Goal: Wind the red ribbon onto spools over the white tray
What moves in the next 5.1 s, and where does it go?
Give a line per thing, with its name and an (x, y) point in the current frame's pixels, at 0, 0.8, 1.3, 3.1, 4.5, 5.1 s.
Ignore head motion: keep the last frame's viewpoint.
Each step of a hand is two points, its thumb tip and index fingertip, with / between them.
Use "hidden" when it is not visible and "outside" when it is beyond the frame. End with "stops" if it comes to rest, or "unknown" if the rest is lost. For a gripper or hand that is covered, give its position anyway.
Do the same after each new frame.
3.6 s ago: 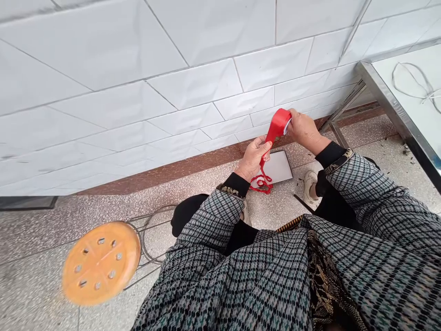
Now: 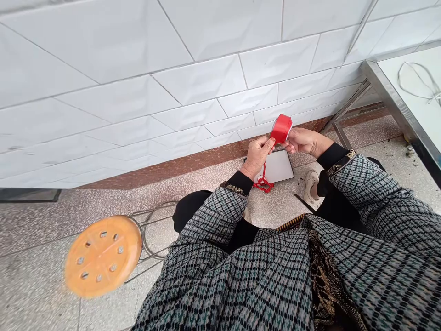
spool of red ribbon: (282, 129) (280, 136) (279, 134) (349, 86) (281, 123) (282, 122)
left hand: (278, 136)/(271, 150) (277, 148)/(279, 129) (275, 146)/(277, 136) (231, 147)/(229, 145) (269, 131)/(272, 130) (276, 129)/(271, 130)
right hand: (271, 134)/(281, 139) (267, 143)/(276, 149) (265, 140)/(274, 149) (350, 93)/(346, 92) (292, 120)/(289, 115) (292, 121)/(290, 115)

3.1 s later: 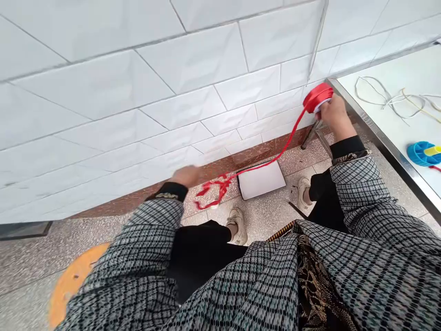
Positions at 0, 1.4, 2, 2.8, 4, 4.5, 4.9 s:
spool of red ribbon: (318, 98) (262, 136) (264, 135) (266, 136) (274, 130) (274, 128) (271, 128)
left hand: (219, 163)/(218, 161) (252, 145)/(254, 144) (257, 142)/(253, 144) (254, 143)/(251, 145) (253, 147)/(252, 150) (256, 142)/(253, 151) (261, 146)/(262, 154)
right hand: (320, 104)/(316, 104) (272, 132)/(270, 129) (273, 133)/(272, 128) (275, 134)/(275, 131) (282, 129)/(283, 125) (281, 127)/(282, 123) (270, 130)/(270, 130)

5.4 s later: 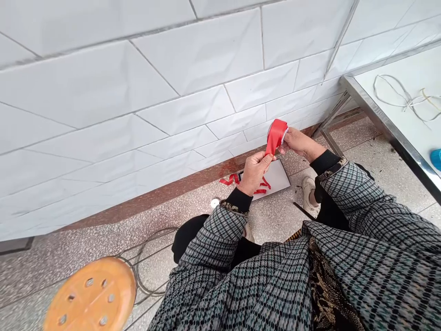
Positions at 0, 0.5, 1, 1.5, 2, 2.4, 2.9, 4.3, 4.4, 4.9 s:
spool of red ribbon: (278, 133) (275, 139) (272, 138) (270, 148) (273, 147) (283, 135) (285, 129) (280, 138) (278, 140) (275, 153)
left hand: (275, 153)/(274, 161) (275, 154)/(270, 155) (271, 152)/(264, 140) (273, 164)/(267, 137) (275, 160)/(272, 143) (271, 155)/(267, 158) (272, 153)/(270, 160) (280, 157)/(276, 163) (278, 155)/(272, 155) (280, 172)/(274, 144)
right hand: (268, 133)/(275, 140) (262, 138)/(274, 146) (262, 143)/(267, 148) (261, 155)/(267, 162) (278, 144)/(275, 137) (289, 132)/(288, 130) (288, 131)/(286, 138) (265, 142)/(277, 150) (263, 144)/(275, 150) (265, 164)/(274, 168)

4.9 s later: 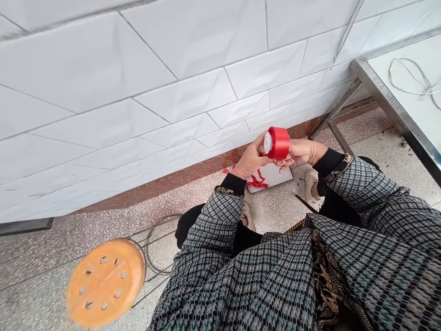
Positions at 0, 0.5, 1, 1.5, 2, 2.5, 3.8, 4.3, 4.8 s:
spool of red ribbon: (277, 143) (279, 140) (287, 127) (288, 126) (284, 128) (279, 134) (315, 87) (361, 67) (312, 93)
left hand: (282, 163)/(277, 134) (281, 152)/(275, 151) (276, 143)/(272, 151) (279, 144)/(279, 152) (281, 146)/(278, 154) (279, 146)/(274, 130) (275, 151)/(275, 151) (218, 253)/(215, 261) (247, 133)/(239, 136)
right hand: (267, 155)/(276, 160) (282, 137)/(278, 130) (294, 125)/(294, 122) (292, 126)/(291, 130) unknown

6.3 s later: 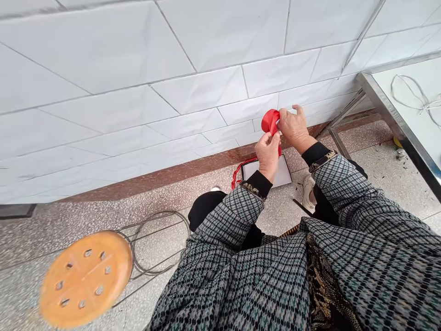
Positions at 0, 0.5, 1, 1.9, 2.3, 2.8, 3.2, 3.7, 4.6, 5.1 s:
spool of red ribbon: (271, 122) (280, 126) (284, 130) (286, 132) (291, 124) (287, 127) (286, 126) (285, 131) (281, 139) (292, 124)
left hand: (279, 131)/(278, 139) (268, 137)/(272, 139) (267, 129)/(263, 140) (278, 140)/(273, 148) (283, 145)/(279, 155) (287, 144)/(285, 153) (288, 145)/(285, 154) (286, 145)/(279, 147) (284, 145)/(274, 152) (284, 140)/(279, 150)
right hand: (281, 118)/(278, 118) (290, 122)/(287, 121) stops

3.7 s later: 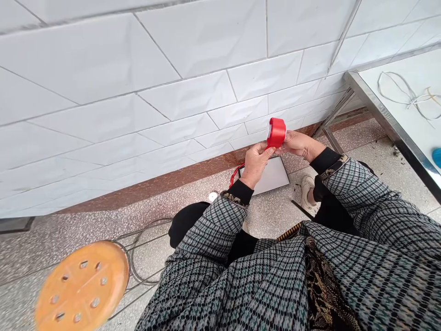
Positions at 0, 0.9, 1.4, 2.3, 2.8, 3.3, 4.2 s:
spool of red ribbon: (277, 132) (272, 140) (283, 125) (278, 132) (274, 141) (278, 142) (288, 124)
left hand: (278, 146)/(272, 149) (274, 146)/(266, 154) (274, 141)/(272, 151) (279, 146)/(273, 147) (278, 156)/(272, 138) (278, 149)/(271, 155) (274, 143)/(273, 153)
right hand: (263, 139)/(273, 143) (277, 137)/(276, 134) (288, 122)/(290, 121) (263, 137)/(276, 144) (263, 145)/(275, 160) (282, 138)/(282, 132) (287, 126)/(288, 134)

